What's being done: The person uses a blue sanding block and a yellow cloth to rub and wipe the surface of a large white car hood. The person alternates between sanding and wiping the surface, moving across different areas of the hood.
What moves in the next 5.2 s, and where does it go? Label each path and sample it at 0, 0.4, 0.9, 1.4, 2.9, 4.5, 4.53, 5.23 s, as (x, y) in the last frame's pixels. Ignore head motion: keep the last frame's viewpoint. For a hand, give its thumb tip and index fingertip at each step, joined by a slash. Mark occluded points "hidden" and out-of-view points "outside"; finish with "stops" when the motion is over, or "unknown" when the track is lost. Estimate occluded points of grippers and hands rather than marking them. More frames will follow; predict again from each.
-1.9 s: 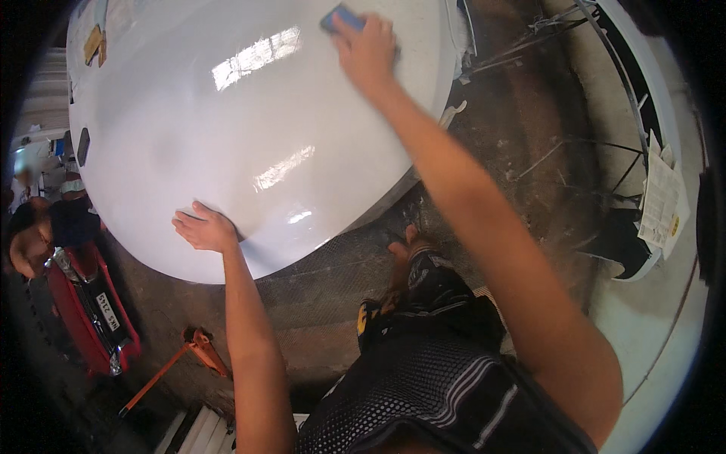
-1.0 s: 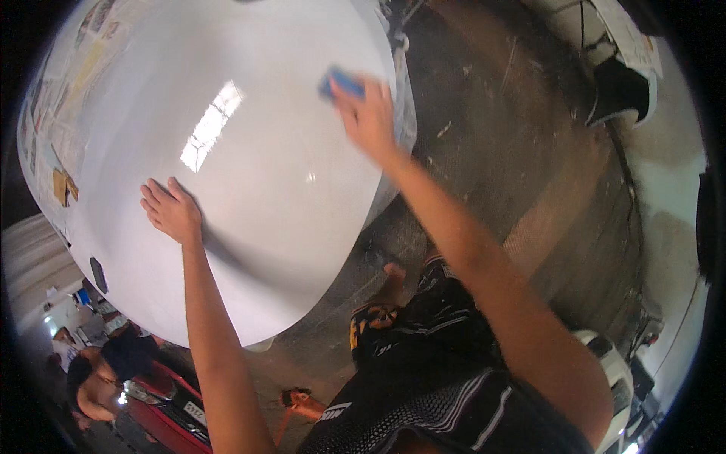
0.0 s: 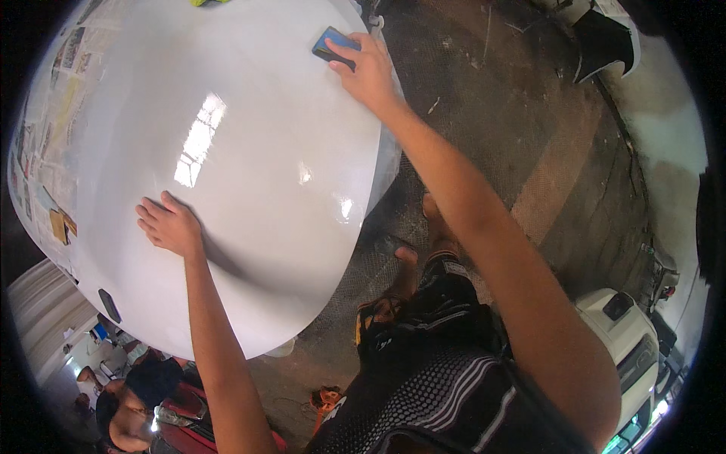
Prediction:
blue sanding block with dark sandpaper: (340, 48) (345, 61) (316, 63) (311, 84) (271, 162) (203, 85) (199, 61) (339, 148)
right hand: (336, 75)/(330, 58) (339, 95)/(335, 74) (312, 92)/(307, 73) (306, 116)/(300, 100) (279, 163)/(259, 160) (232, 159)/(212, 148) (232, 150)/(214, 138) (337, 171)/(328, 155)

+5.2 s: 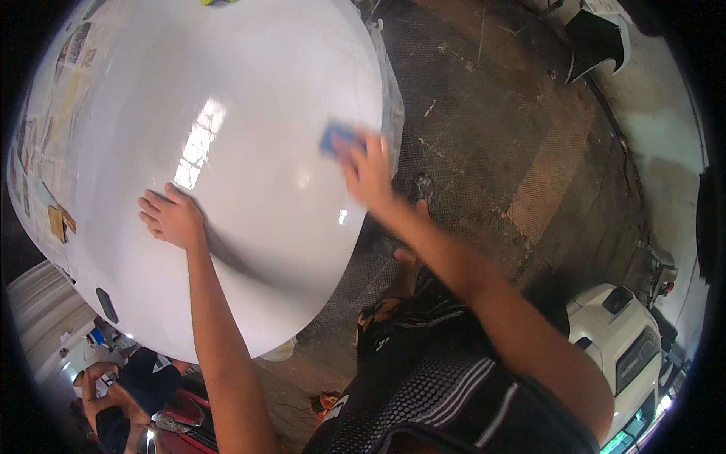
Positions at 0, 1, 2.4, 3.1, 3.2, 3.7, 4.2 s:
blue sanding block with dark sandpaper: (344, 142) (295, 235) (271, 189) (281, 215) (318, 99) (282, 198) (272, 146)
left hand: (168, 185)/(145, 192) (165, 189)/(143, 195) (290, 188)/(253, 204) (282, 200)/(287, 223) (295, 133)/(294, 155) (281, 175)/(281, 201) (279, 132)/(273, 164)
right hand: (341, 164)/(333, 148) (303, 243)/(280, 241) (274, 157)/(276, 162) (207, 128)/(179, 135) (208, 145)/(179, 151) (226, 169)/(192, 179) (199, 146)/(188, 168)

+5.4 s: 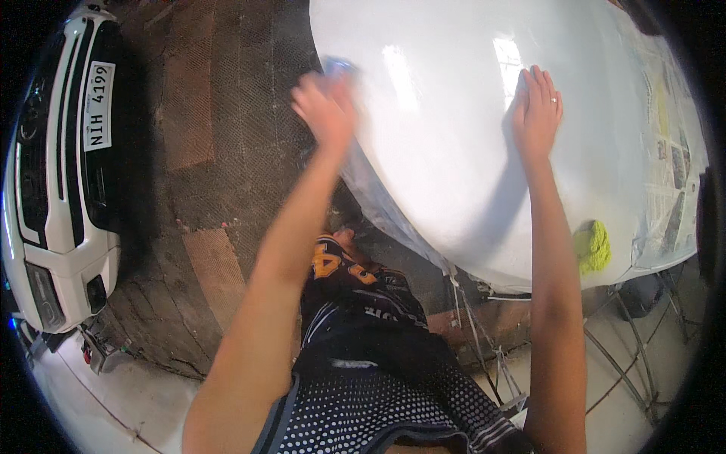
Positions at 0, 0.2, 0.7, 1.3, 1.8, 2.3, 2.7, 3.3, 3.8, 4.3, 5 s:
blue sanding block with dark sandpaper: (334, 77) (387, 118) (321, 46) (322, 121) (368, 135) (390, 145) (389, 168) (380, 168) (444, 198) (412, 145) (431, 209)
yellow cloth: (593, 247) (593, 247) (593, 247) (599, 255) (476, 157) (567, 188) (565, 188) (559, 182) stops
left hand: (360, 93)/(346, 83) (400, 133)/(389, 115) (341, 44)/(330, 35) (331, 127)/(324, 115) (380, 143)/(375, 122) (400, 147)/(401, 131) (397, 167)/(398, 151) (398, 174)/(392, 158) (433, 168)/(439, 153) (422, 147)/(405, 127) (420, 168)/(411, 152)
right hand: (528, 96)/(528, 77) (525, 93)/(526, 75) (523, 85)/(525, 68) (589, 232)/(608, 252) (474, 150)/(494, 142) (549, 171)/(586, 167) (548, 166)/(587, 164) (545, 165)/(583, 160) (546, 166)/(585, 162) (548, 168)/(584, 163) (552, 170)/(586, 166)

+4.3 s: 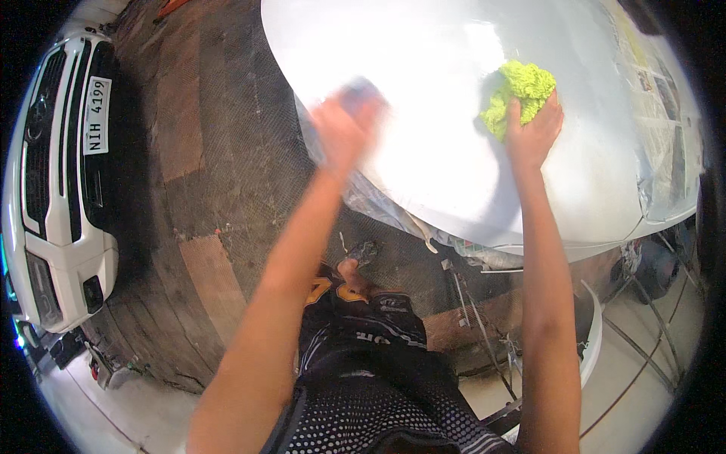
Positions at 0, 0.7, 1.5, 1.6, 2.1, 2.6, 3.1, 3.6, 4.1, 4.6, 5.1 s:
blue sanding block with dark sandpaper: (355, 103) (388, 166) (358, 65) (412, 118) (388, 110) (408, 69) (390, 66) (385, 91) (366, 80) (345, 98) (314, 69)
yellow cloth: (518, 95) (517, 94) (511, 94) (522, 103) (526, 125) (525, 122) (521, 120) (523, 126) (534, 141) (534, 131) (499, 87)
left hand: (366, 104)/(345, 88) (368, 125)/(356, 112) (381, 65)/(363, 56) (429, 106)/(422, 94) (419, 98)/(410, 79) (438, 66)/(427, 49) (412, 71)/(409, 56) (413, 87)/(402, 64) (390, 73)/(385, 61) (364, 88)/(349, 72) (328, 69)/(321, 59)
right hand: (507, 98)/(547, 84) (513, 99)/(550, 87) (510, 107)/(546, 92) (516, 116)/(553, 103) (525, 138)/(559, 128) (522, 134)/(555, 121) (519, 130)/(550, 118) (523, 136)/(554, 128) (532, 148)/(564, 145) (535, 143)/(566, 135) (490, 107)/(532, 87)

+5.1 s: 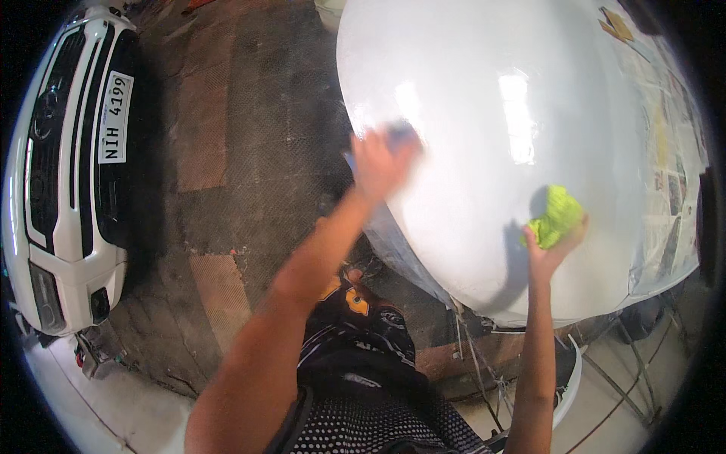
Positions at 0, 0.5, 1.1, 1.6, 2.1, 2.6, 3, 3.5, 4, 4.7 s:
blue sanding block with dark sandpaper: (391, 142) (368, 63) (360, 10) (361, 32) (353, 101) (362, 124) (362, 107) (385, 81) (411, 86) outside
yellow cloth: (555, 217) (425, 79) (518, 57) (520, 55) (522, 56) (522, 55) (521, 56) (520, 58) (516, 57) (502, 40)
left hand: (407, 147)/(401, 133) (399, 66)/(397, 54) (384, 15)/(380, 8) (378, 40)/(376, 31) (372, 105)/(376, 93) (382, 117)/(389, 99) (376, 107)/(374, 89) (405, 94)/(409, 75) (431, 84)/(433, 66) outside
right hand: (538, 219)/(576, 210) (418, 93)/(436, 70) (512, 67)/(538, 52) (515, 64)/(539, 50) (517, 62)/(542, 52) (518, 62)/(542, 51) (516, 63)/(541, 51) (515, 68)/(539, 53) (512, 71)/(535, 53) (502, 59)/(525, 40)

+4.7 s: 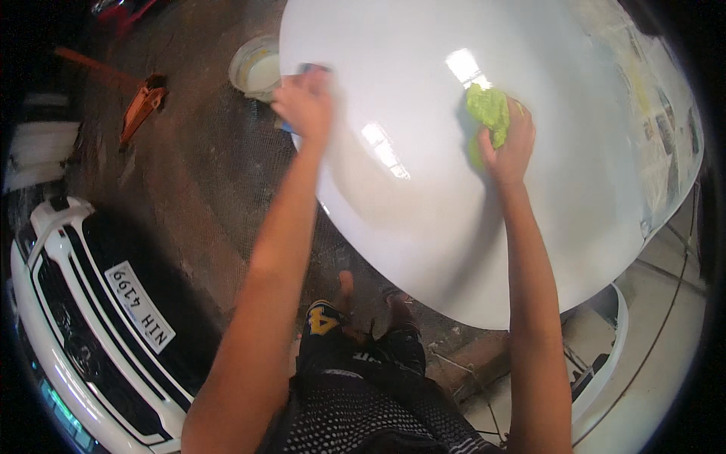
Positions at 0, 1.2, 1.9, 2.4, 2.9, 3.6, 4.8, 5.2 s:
blue sanding block with dark sandpaper: (303, 93) (302, 67) (327, 139) (339, 293) (407, 316) (365, 329) (316, 289) (349, 195)
yellow cloth: (487, 117) (487, 121) (491, 117) (510, 144) (510, 144) (510, 144) (487, 97) (442, 105)
left hand: (345, 89)/(323, 92) (394, 102)/(382, 90) (299, 108)/(310, 97) (296, 258)/(321, 233) (368, 296)/(379, 283) (350, 337)/(361, 321) (311, 285)/(309, 268) (356, 201)/(346, 178)
right hand: (487, 126)/(507, 96) (486, 130)/(506, 99) (489, 120)/(511, 90) (356, 338)/(355, 322) (430, 340)/(435, 312) (364, 328)/(365, 307) (457, 107)/(482, 68) (434, 105)/(455, 86)

